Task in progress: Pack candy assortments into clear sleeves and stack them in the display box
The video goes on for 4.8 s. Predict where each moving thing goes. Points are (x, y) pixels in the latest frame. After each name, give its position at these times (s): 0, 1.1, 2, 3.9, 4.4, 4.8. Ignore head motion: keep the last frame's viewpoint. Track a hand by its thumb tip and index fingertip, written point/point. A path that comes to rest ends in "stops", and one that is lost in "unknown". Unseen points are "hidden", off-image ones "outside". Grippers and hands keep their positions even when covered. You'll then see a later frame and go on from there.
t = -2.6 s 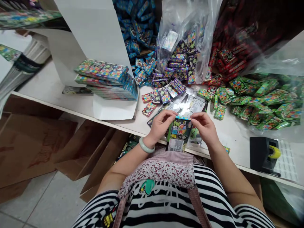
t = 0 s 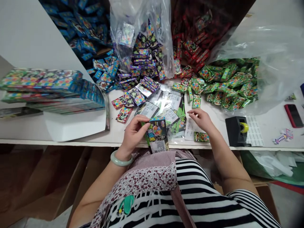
stack of filled candy sleeves: (53, 90) (53, 90) (53, 90) (54, 96) (59, 109) (62, 114)
left hand: (149, 123)/(149, 122) (153, 123)/(151, 121) (155, 122)/(150, 121) (7, 110)/(19, 102) (46, 135)/(30, 124) (23, 135)/(38, 125)
right hand: (187, 115)/(185, 115) (179, 117)/(183, 120) (147, 120)/(155, 118) (67, 108)/(82, 83) (72, 105)/(84, 91) (68, 109)/(77, 88)

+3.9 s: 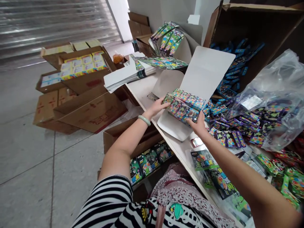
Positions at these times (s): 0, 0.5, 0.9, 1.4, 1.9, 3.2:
stack of filled candy sleeves: (184, 106) (178, 113) (176, 115) (176, 114) (176, 118) (178, 121)
left hand: (171, 104)/(171, 100) (164, 120)/(161, 109) (162, 115)/(164, 112) (167, 115)/(160, 108) (162, 110)/(163, 107) (174, 116)/(174, 107)
right hand: (186, 117)/(199, 108) (190, 118)/(196, 112) (185, 117)/(194, 109) (186, 118)/(190, 106) (184, 128)/(188, 118) (184, 111)/(181, 110)

